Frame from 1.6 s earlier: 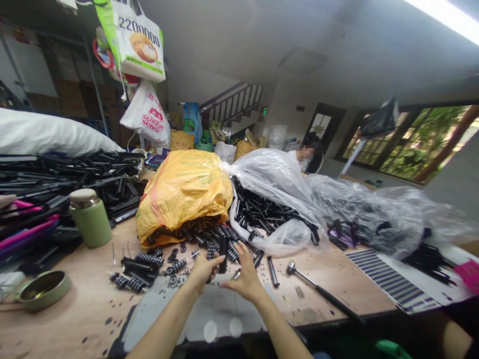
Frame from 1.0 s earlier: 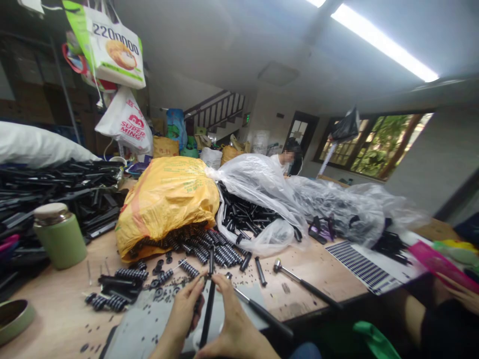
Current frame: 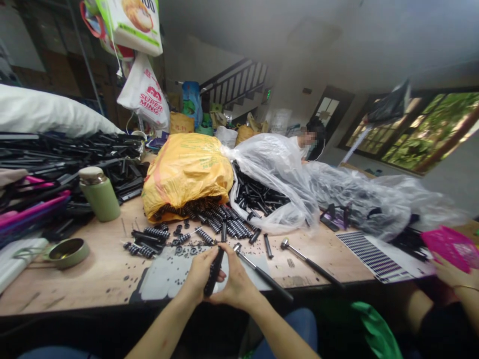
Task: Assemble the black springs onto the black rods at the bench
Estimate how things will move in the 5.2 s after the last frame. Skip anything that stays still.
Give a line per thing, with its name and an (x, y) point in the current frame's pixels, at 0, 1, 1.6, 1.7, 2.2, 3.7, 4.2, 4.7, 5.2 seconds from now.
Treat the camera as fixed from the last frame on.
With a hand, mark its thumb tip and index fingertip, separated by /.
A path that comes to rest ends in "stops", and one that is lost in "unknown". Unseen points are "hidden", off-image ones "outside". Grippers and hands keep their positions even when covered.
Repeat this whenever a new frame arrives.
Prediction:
small hammer with yellow face: (262, 273) (246, 275) (221, 287) (231, 268) (233, 258) (255, 272) stops
black plastic rod: (216, 271) (224, 268) (217, 265) (212, 262) hidden (220, 281) (220, 281) (214, 294) hidden
black spring coil: (211, 273) hidden hidden hidden hidden (218, 278) (218, 278) (210, 294) hidden
black plastic rod: hidden hidden hidden hidden hidden (253, 215) (236, 230) (206, 256) (222, 263)
black spring coil: hidden hidden hidden hidden hidden (209, 243) (201, 264) (192, 260) (212, 275)
left hand: (219, 247)/(223, 253) (216, 275)/(227, 265) (232, 297)/(229, 264) (238, 297)/(230, 260) (228, 268)/(232, 264) (219, 237)/(217, 237) (212, 239)/(213, 246) (207, 255)/(202, 260) (217, 272)/(220, 265)
right hand: (209, 299)/(221, 245) (254, 285)/(252, 299) (229, 290)/(230, 303) (236, 278)/(234, 291) (240, 267)/(240, 278) (257, 213)/(258, 214) (249, 232)/(242, 228) (215, 276)/(215, 273) (232, 250)/(215, 264)

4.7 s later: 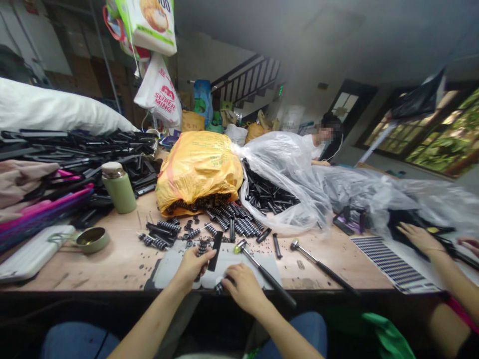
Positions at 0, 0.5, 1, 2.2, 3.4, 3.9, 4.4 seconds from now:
small hammer with yellow face: (263, 271) (263, 271) (263, 271) (259, 264) (253, 257) (264, 262) (264, 262)
black plastic rod: (216, 250) (232, 258) (222, 272) (231, 262) hidden hidden hidden
black spring coil: (202, 253) (221, 269) (215, 272) hidden hidden hidden hidden
white woven sack: hidden hidden hidden hidden outside outside (179, 354)
left hand: (217, 250)/(212, 254) (227, 267)/(229, 260) (221, 247)/(225, 249) (224, 265)/(233, 259) (239, 296)/(249, 284) unknown
right hand: (224, 270)/(224, 267) (242, 246)/(224, 259) (210, 309)/(226, 245) (260, 264)/(261, 264) (252, 256)/(252, 262) outside outside

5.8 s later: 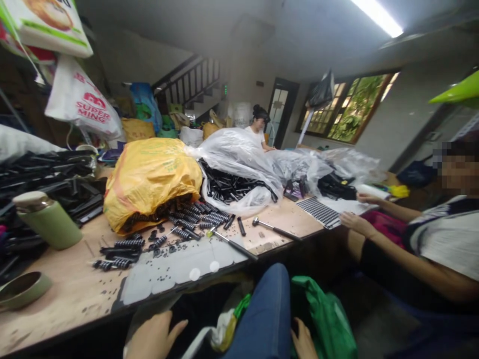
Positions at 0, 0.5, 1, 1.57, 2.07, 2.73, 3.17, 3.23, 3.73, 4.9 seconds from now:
white woven sack: (213, 334) hidden hidden hidden hidden (139, 300) stops
black plastic rod: hidden hidden hidden hidden (218, 196) (193, 262) (212, 260) (212, 261) (211, 257) (216, 257)
left hand: (181, 320)/(172, 326) (184, 211)/(181, 206) (176, 212)/(175, 204) (174, 223)/(173, 215) (167, 269)/(169, 254) (196, 257)/(196, 269) (176, 244)/(180, 238) (179, 239)/(182, 235) (192, 225)/(196, 221) unknown
right hand: (294, 322)/(294, 314) (264, 236)/(265, 233) (240, 207)/(240, 209) (219, 199)/(221, 197) (218, 193)/(219, 194) (195, 289)/(192, 245) (211, 277)/(213, 244) (211, 276)/(213, 245) (211, 275)/(213, 241) (214, 278)/(218, 241)

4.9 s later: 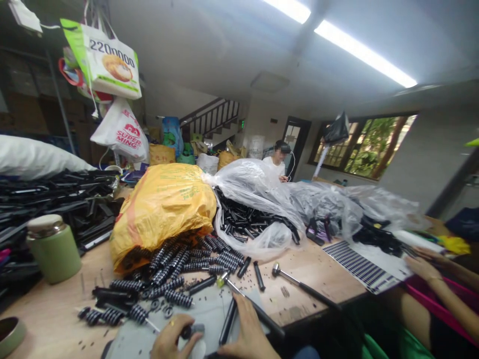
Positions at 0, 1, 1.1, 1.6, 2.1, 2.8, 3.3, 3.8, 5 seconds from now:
small hammer with yellow face: (253, 305) (253, 305) (253, 305) (253, 305) (251, 306) (246, 328) (238, 321) (255, 300) hidden
black plastic rod: (228, 321) (204, 329) (206, 327) (206, 330) (221, 320) (203, 330) (217, 312) hidden hidden
right hand: outside/(232, 295) outside/(210, 286) outside/(211, 286) outside/(212, 292) (234, 320)/(238, 293) (251, 336)/(248, 349) (243, 331)/(244, 342) (257, 287)/(258, 288) (219, 332)/(216, 269)

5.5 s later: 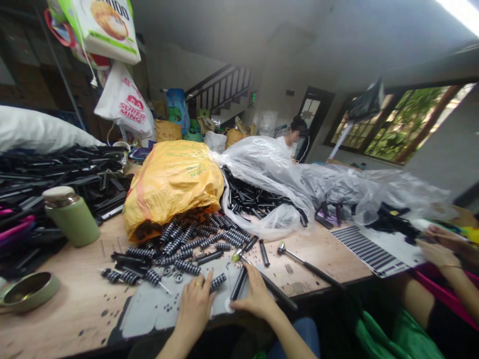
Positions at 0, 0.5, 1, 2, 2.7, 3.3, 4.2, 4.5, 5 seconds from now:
small hammer with yellow face: (266, 280) (266, 280) (266, 280) (261, 291) (261, 297) (221, 320) (259, 281) stops
black plastic rod: (239, 284) (227, 298) (213, 302) (221, 286) (222, 287) (222, 289) hidden hidden hidden
black spring coil: (215, 283) (201, 287) (207, 301) hidden hidden hidden hidden hidden hidden
black plastic rod: hidden hidden hidden hidden hidden hidden (242, 218) (247, 218) (226, 266)
black spring coil: hidden hidden hidden hidden hidden hidden (193, 228) (197, 256) (213, 250)
left hand: (209, 289)/(214, 274) (199, 264)/(203, 261) unknown
right hand: (234, 308)/(242, 264) (219, 335)/(231, 269) (208, 346)/(218, 267) (265, 275)/(267, 274) (261, 313)/(262, 315) (222, 328)/(225, 339) (243, 216)/(245, 213) (248, 217)/(248, 218) (222, 294)/(227, 240)

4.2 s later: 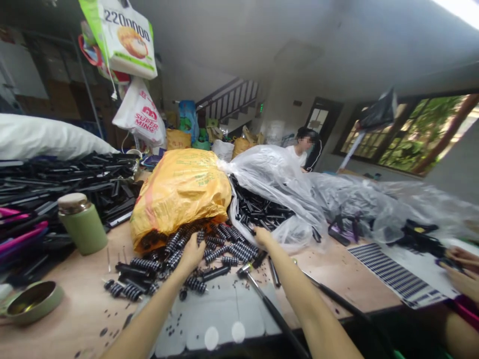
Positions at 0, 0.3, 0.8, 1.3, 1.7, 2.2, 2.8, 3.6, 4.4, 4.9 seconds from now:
small hammer with yellow face: (266, 301) (266, 301) (266, 301) (266, 301) (266, 301) (269, 304) (267, 331) (251, 316) (274, 298) (274, 298)
black plastic rod: (251, 230) (256, 231) (235, 286) (231, 316) (227, 317) (237, 305) (234, 306) (238, 323) (217, 335) (217, 336)
black spring coil: (200, 239) (203, 272) (221, 267) (219, 308) (221, 316) hidden hidden hidden (212, 336) (213, 337)
black spring coil: hidden hidden hidden hidden hidden hidden hidden hidden (204, 248) (195, 298)
left hand: (202, 243)/(204, 238) (212, 258)/(211, 258) (238, 271)/(230, 272) (227, 277)/(230, 273) (233, 283)/(236, 288) (223, 315)/(236, 302) (224, 317)/(235, 304) (234, 323)/(241, 310) (204, 253)/(203, 249) (196, 310)/(198, 301)
right hand: (252, 228)/(254, 225) (257, 229)/(256, 231) (230, 320)/(235, 256) outside/(236, 274) outside/(232, 279) (255, 311)/(255, 290) (275, 335)/(274, 354) (256, 323)/(256, 339) (250, 233)/(252, 227) outside/(208, 302)

